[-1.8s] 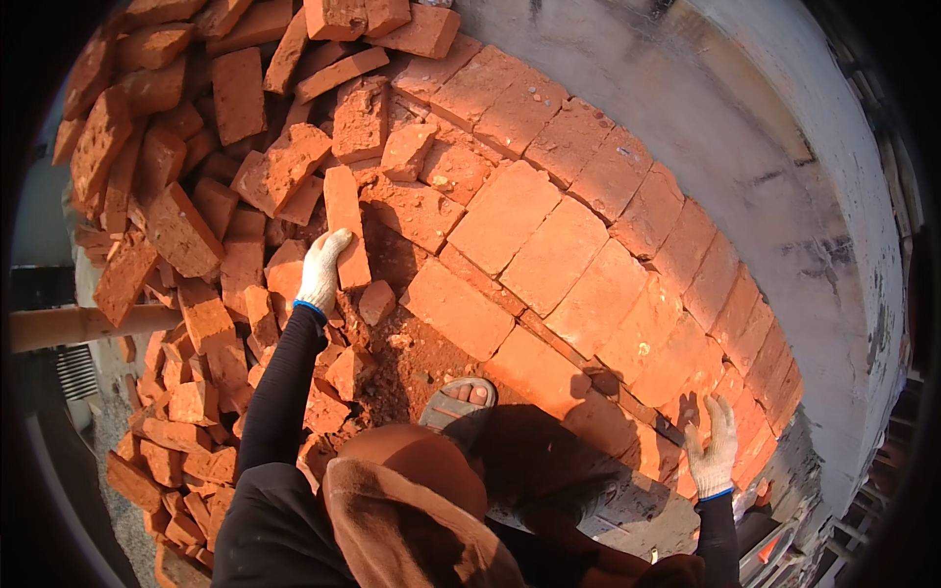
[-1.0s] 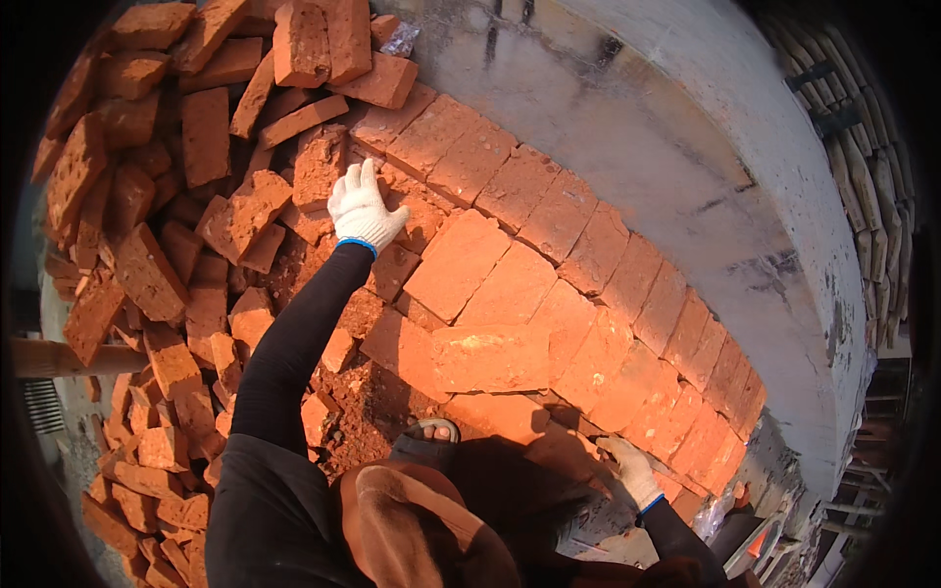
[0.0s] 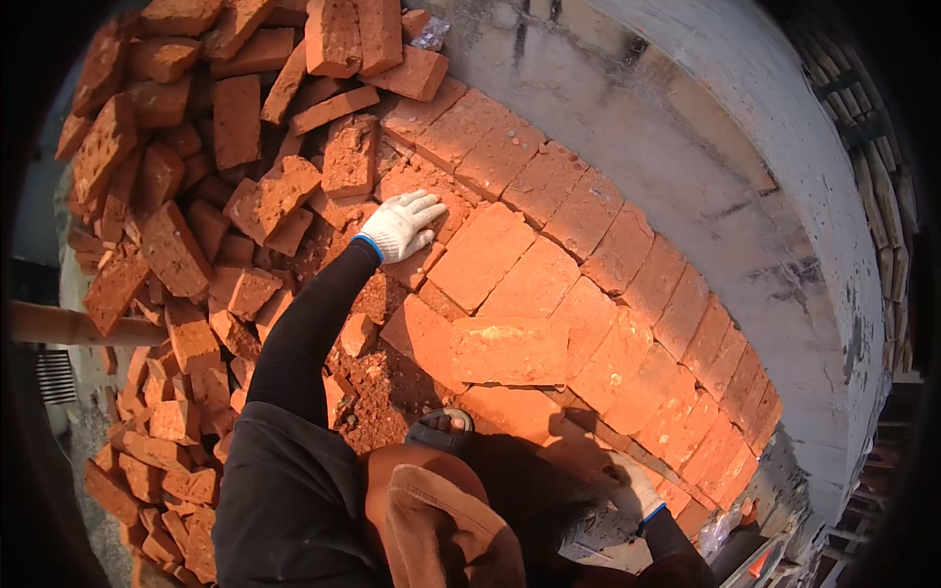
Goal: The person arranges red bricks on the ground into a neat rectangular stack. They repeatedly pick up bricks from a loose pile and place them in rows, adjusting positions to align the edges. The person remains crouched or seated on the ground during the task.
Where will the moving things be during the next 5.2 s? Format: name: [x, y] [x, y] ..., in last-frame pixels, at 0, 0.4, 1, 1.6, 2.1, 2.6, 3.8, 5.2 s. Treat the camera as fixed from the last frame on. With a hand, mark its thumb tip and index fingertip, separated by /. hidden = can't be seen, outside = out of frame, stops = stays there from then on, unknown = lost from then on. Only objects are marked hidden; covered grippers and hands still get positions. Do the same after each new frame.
red brick with pale flecks: [509, 351] [509, 351] [509, 351] [450, 257] [440, 205] [448, 198] [439, 220] [439, 220]
rough pitted red brick: [350, 154] [350, 154] [350, 154] [350, 154] [350, 154] [350, 154] [354, 142] [328, 215]
left hand: [429, 234]/[439, 205] [289, 248]/[266, 221] [440, 283]/[409, 225] [448, 312]/[400, 242] [441, 219]/[404, 180] [452, 232]/[413, 179] [386, 164]/[321, 150] [351, 234]/[296, 225]
right hand: [591, 476]/[592, 452] [612, 472]/[615, 454] [613, 465]/[611, 443] [600, 466]/[596, 454] [598, 470]/[594, 453] [599, 473]/[598, 464] [604, 457]/[607, 443] [613, 451]/[612, 440]

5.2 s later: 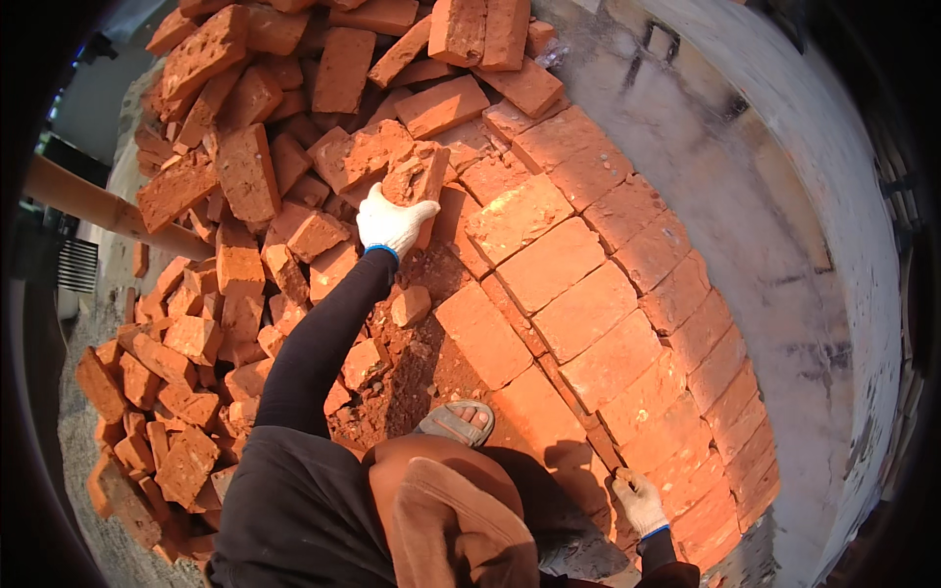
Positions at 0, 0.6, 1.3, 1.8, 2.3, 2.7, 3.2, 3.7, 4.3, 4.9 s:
rough pitted red brick: [415, 179] [289, 239] [494, 165] [485, 174] stops
chipped red brick: [375, 151] [375, 151] [375, 151] [375, 151] [382, 144] [401, 157] [467, 129] [468, 128] [458, 138] [458, 138]
left hand: [432, 204]/[378, 181] [250, 242]/[293, 216] [485, 175]/[465, 150] [434, 213]/[432, 199] [357, 179]/[345, 130] [385, 195]/[360, 147] [458, 159]/[437, 120] [476, 149]/[442, 115] [418, 129]/[407, 95] [419, 133]/[393, 93]
right hand: [616, 483]/[617, 473] [611, 478]/[613, 469] [599, 499]/[599, 487] [601, 480]/[600, 469] [602, 486]/[602, 472] [607, 486]/[603, 474] [603, 497]/[604, 486] [598, 499]/[600, 489] [606, 492]/[608, 482] [603, 514]/[606, 507]

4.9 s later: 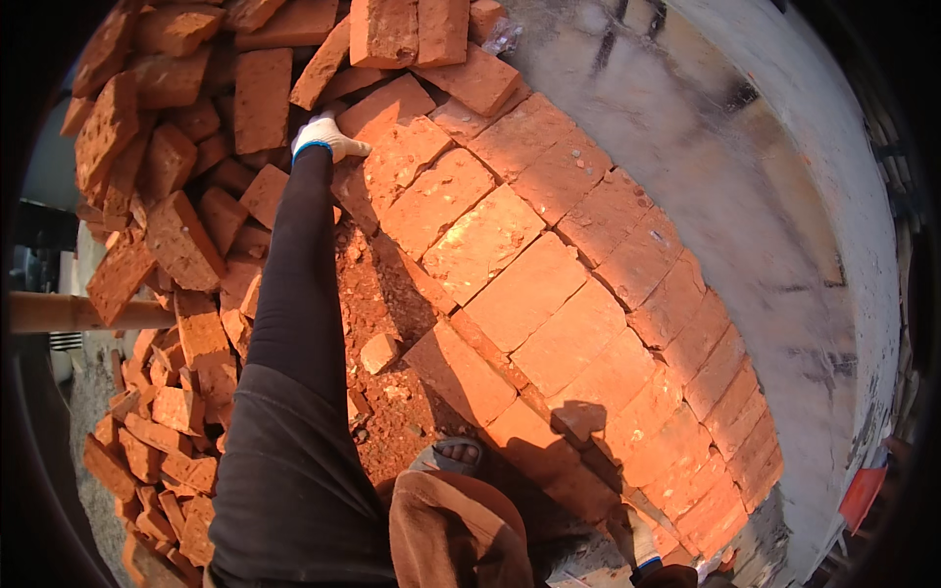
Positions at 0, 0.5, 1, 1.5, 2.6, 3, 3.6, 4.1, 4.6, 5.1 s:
smooth red brick: [384, 109] [388, 111] [366, 120] [371, 119] [361, 104] [335, 157] [645, 531] [626, 582] [642, 573] [652, 578]
left hand: [362, 153]/[328, 112] [358, 152]/[344, 104] [353, 159]/[311, 146] [372, 185]/[356, 188] [343, 135]/[332, 87] [342, 205]/[317, 159] [631, 563]/[645, 532] [629, 465]/[681, 429] [630, 471]/[679, 432] [622, 478]/[669, 443]
right hand: [608, 523]/[610, 515] [610, 518]/[611, 511] [618, 499]/[616, 493] [609, 509]/[611, 501] [618, 529]/[620, 524] [597, 529]/[597, 520] [643, 538]/[657, 513] [648, 582]/outside [644, 571]/[634, 586] [648, 571]/[649, 585]

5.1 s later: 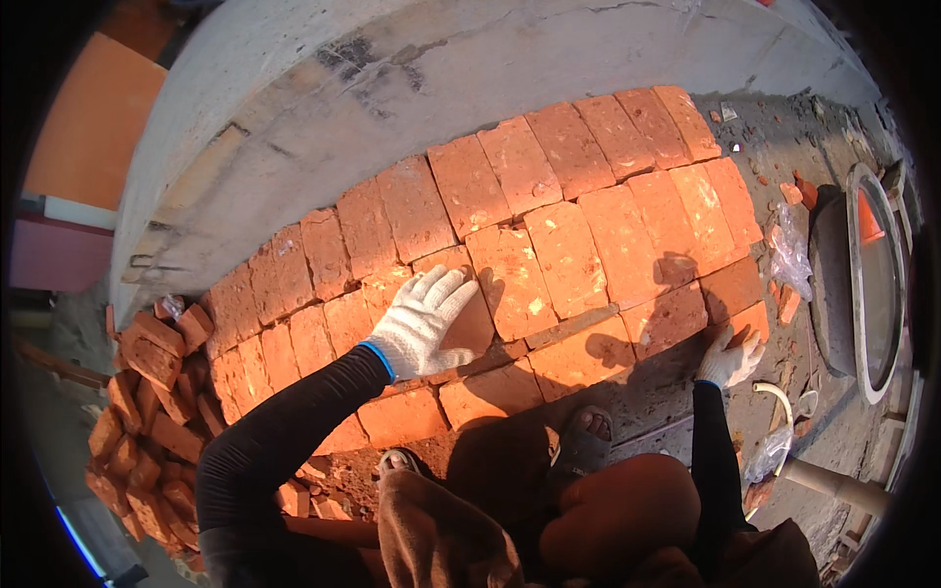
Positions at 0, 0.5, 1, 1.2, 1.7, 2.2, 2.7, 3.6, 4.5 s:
flat red brick: [234, 457] [234, 457] [248, 447] [249, 453] [239, 454] [252, 445] [454, 405] [671, 365] [675, 367]
left hand: [462, 364]/[462, 290] [276, 438]/[250, 441] [255, 440]/[266, 426] [258, 443]/[277, 434] [252, 445]/[269, 448] [281, 436]/[287, 439] [402, 432]/[403, 410] [605, 396]/[598, 363] [409, 435]/[417, 417]
right hand: [732, 327]/[756, 332] [571, 326]/[561, 301] [517, 329]/[497, 308] [548, 339]/[528, 315] [607, 367]/[611, 337] [566, 448]/[573, 425] [622, 392]/[651, 367] [660, 382]/[678, 389] [525, 405]/[521, 390]

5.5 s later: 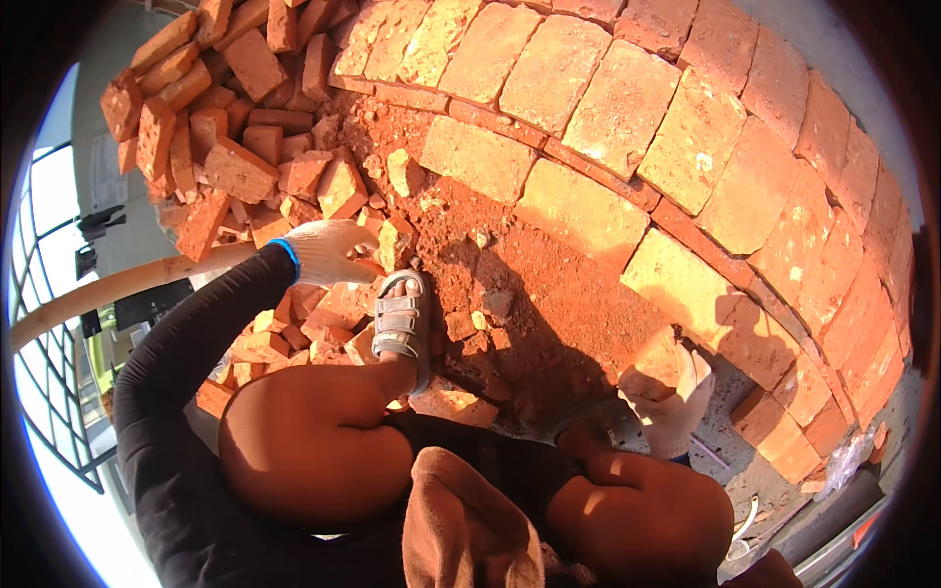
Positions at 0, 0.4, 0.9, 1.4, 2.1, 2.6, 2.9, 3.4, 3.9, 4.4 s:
pockmarked red brick: [240, 171] [240, 171] [244, 161] [332, 151] [660, 340] [734, 407] [723, 389] stops
left hand: [370, 275]/[370, 242] [380, 210]/[369, 202] [279, 154]/[247, 192] [330, 211]/[368, 147] [593, 348]/[642, 283] [682, 399]/[723, 359] [654, 387]/[665, 339] [627, 381]/[636, 352] [269, 224]/[225, 199] [214, 234]/[194, 220]
right hand: [639, 381]/[677, 360] [728, 394]/[758, 386] [783, 180]/[805, 134] [464, 285]/[471, 184] [658, 424]/[669, 420] [692, 413]/[705, 415] [681, 405]/[694, 398] [674, 409]/[666, 407] [730, 282]/[729, 276] [850, 184]/[853, 170]

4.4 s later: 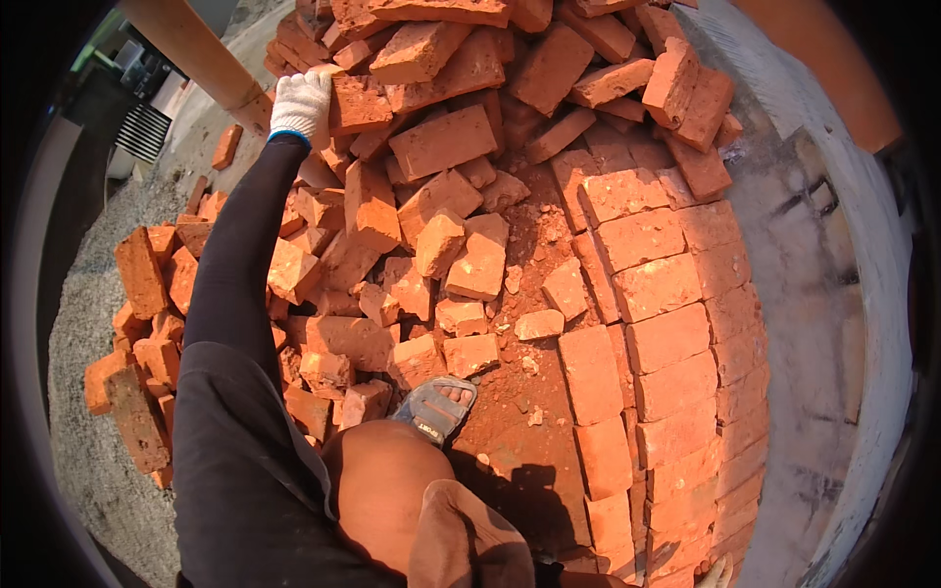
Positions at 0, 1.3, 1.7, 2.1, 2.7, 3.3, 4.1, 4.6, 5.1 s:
scarred red brick: [341, 104] [661, 546] [573, 530] [562, 528] [562, 526] [576, 533] stops
rough orange-red brick: hidden [535, 218] [535, 218] [535, 218] [535, 218] [542, 219] [537, 193] [493, 259] [548, 475]
left hand: [318, 123]/[321, 83] [505, 492]/[515, 446] [519, 469]/[535, 431] [523, 470]/[534, 433] [519, 468]/[534, 431] [560, 283]/[513, 234] [559, 237]/[523, 195] [506, 271]/[507, 267] [534, 476]/[559, 452]
right hand: [731, 542]/[737, 535] [633, 546]/[681, 526] [549, 534]/[602, 503] [553, 517]/[572, 498] [536, 500]/[551, 482] [620, 518]/[631, 499] [615, 521]/[634, 494] [621, 512]/[645, 488] [596, 513]/[624, 485]

